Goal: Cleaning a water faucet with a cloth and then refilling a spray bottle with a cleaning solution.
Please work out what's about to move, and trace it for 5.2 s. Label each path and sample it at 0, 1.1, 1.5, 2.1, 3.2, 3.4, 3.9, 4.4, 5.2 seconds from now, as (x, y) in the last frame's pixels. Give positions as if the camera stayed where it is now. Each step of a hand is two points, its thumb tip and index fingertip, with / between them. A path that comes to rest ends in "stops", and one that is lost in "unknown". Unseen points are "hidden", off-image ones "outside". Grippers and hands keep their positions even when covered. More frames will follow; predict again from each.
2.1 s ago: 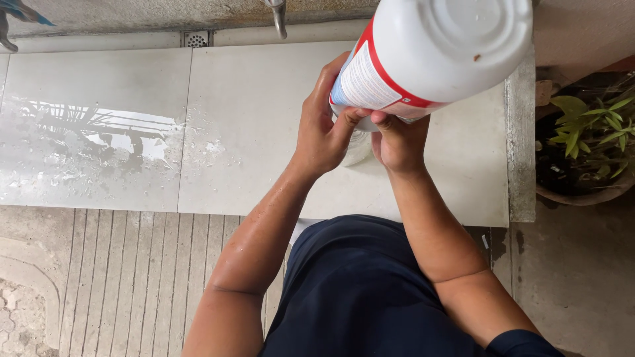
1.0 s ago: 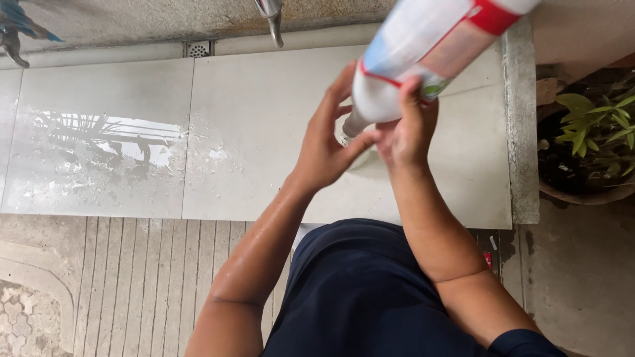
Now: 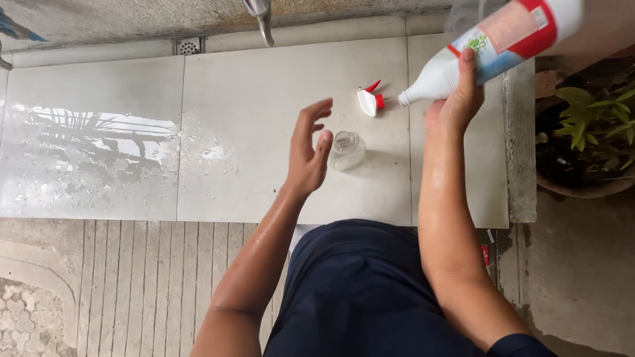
white bleach bottle with red and blue label: (491, 48) (376, 74) (348, 82) (332, 105) (322, 141) stops
clear plastic spray bottle: (347, 151) (347, 151) (347, 151) (347, 151) (347, 151) (347, 151) (285, 234) outside outside
white and red trigger spray head: (370, 101) (370, 101) (370, 101) (370, 101) (373, 157) (376, 182) (342, 198) (169, 217) (112, 139)
left hand: (330, 129)/(329, 101) (386, 121)/(372, 52) (344, 109)/(340, 71) (340, 102)/(335, 99) (278, 172)/(291, 142) (227, 189)/(296, 154) (213, 205)/(274, 167) (162, 228)/(157, 204) (64, 145)/(65, 130)
right hand: (471, 55)/(472, 43) (405, 70)/(365, 66) (377, 95)/(365, 134) (323, 149)/(336, 92) (369, 173)/(377, 147) (359, 194)/(374, 164) (327, 209)/(342, 182) (180, 223)/(191, 209) (122, 153)/(130, 147)

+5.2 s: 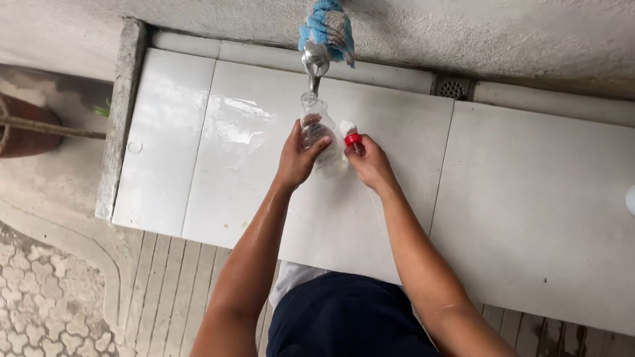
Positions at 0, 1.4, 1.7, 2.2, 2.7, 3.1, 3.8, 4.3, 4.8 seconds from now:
white and red trigger spray head: (350, 134) (329, 130) stops
chrome faucet knob: (315, 58) (322, 38) (322, 41) (322, 44) (327, 40) stops
left hand: (329, 139)/(318, 119) (328, 128)/(321, 103) (328, 128)/(322, 105) (334, 112)/(328, 108) (339, 109)/(331, 95) (338, 109)/(325, 78) (337, 108)/(322, 77) (338, 108)/(325, 76) (338, 108)/(326, 71)
right hand: (346, 150)/(349, 144) (298, 46)/(317, 24) (300, 51)/(315, 29) (301, 57)/(321, 31) (315, 58)/(326, 27) (311, 52)/(332, 31) (315, 52)/(328, 28) stops

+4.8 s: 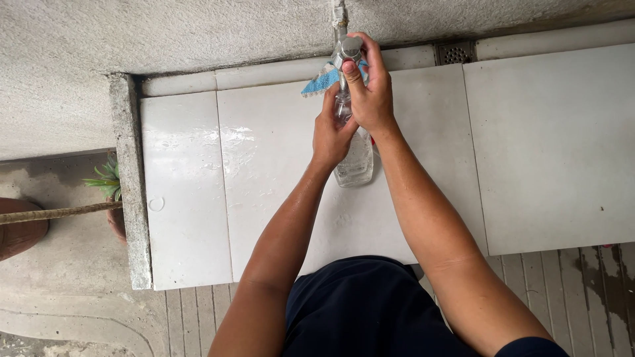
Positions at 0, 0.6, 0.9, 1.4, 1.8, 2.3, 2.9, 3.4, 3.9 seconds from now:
clear plastic spray bottle: (354, 151) (355, 151) (356, 151) (355, 151) (355, 151) (355, 150) (354, 150) (346, 166) (337, 175)
left hand: (361, 114)/(342, 81) (361, 115)/(339, 83) (361, 115)/(340, 83) (362, 114)/(341, 81) (362, 114)/(338, 82) (364, 115)/(340, 82) (361, 114)/(338, 82) (358, 148)/(344, 127) (354, 186)/(342, 156)
right hand: (345, 63)/(350, 37) (345, 65)/(350, 38) (347, 66)/(352, 39) (348, 66)/(352, 38) (347, 65)/(352, 37) (348, 65)/(353, 36) (328, 62)/(354, 46) (386, 65)/(381, 73) (380, 155)/(382, 153)

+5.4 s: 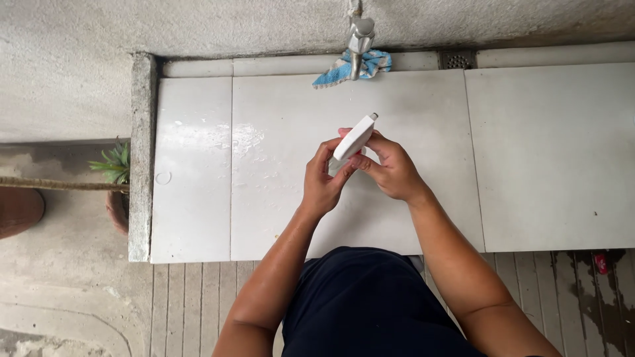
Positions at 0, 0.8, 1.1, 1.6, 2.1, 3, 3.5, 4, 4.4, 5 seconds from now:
clear plastic spray bottle: (341, 165) (353, 160) (356, 162) (356, 160) (353, 158) (355, 160) (356, 157) (335, 156) (352, 157) (344, 160)
left hand: (356, 164)/(348, 143) (356, 152)/(353, 131) (361, 150)/(346, 128) (351, 154)/(352, 130) (352, 149)/(353, 132) (355, 148)/(346, 127) (357, 152)/(340, 122) (357, 157)/(344, 132) (342, 143)/(341, 127) (323, 121)/(329, 103)
right hand: (351, 159)/(342, 136) (338, 162)/(348, 140) (340, 160)/(349, 137) (338, 162)/(354, 139) (339, 161)/(355, 140) (340, 159)/(345, 139) (341, 158)/(355, 139) (337, 162)/(352, 141) (337, 157)/(345, 138) (338, 160)/(345, 134)

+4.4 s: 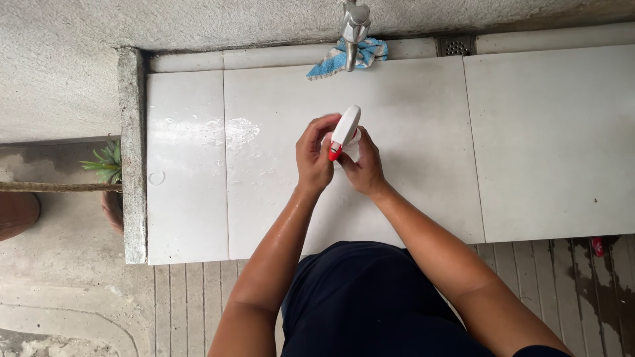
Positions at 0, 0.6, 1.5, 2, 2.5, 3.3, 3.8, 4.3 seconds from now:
clear plastic spray bottle: (349, 152) (341, 154) hidden hidden hidden (290, 93) (262, 33) (262, 33)
white and red trigger spray head: (344, 130) (343, 127) (343, 126) (344, 132) (323, 128) (278, 98) (201, 15) (201, 15)
left hand: (338, 138)/(338, 122) (318, 115)/(324, 96) (370, 121)/(355, 144) (369, 154)/(355, 154) (345, 133)/(333, 133) (307, 126)/(270, 116) (335, 95)/(349, 91) (344, 84)/(349, 71)
right hand: (334, 152)/(342, 132) (335, 155)/(342, 128) (329, 149)/(336, 130) (324, 161)/(338, 142) (317, 154)/(322, 132) (347, 88)/(348, 82) (349, 39)/(359, 10) (354, 75)/(351, 64)

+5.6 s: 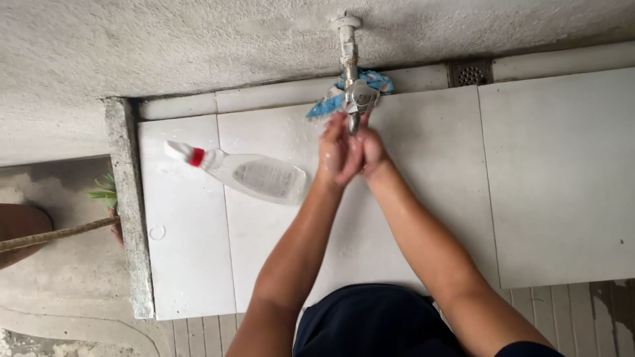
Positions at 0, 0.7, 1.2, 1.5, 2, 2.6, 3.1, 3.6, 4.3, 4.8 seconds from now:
blue and white striped cloth: (340, 97) (340, 97) (340, 97) (340, 97) (340, 97) (340, 97) (340, 97) (340, 97) (348, 149) (344, 132)
left hand: (340, 125)/(349, 114) (353, 135)/(351, 110) (349, 125)/(354, 114) (349, 120)/(355, 112) (341, 116)/(365, 110) (341, 114)/(371, 103) (371, 143)/(343, 127) (358, 117)/(357, 117) (328, 138)/(318, 132) (327, 112)/(345, 118)
right hand: (351, 121)/(335, 118) (338, 122)/(342, 107) (345, 134)/(345, 116) (351, 124)/(344, 118) (329, 136)/(336, 115) (362, 127)/(341, 117) (363, 102)/(353, 108) (362, 124)/(366, 116) (365, 159)/(355, 151) (349, 129)/(343, 120)

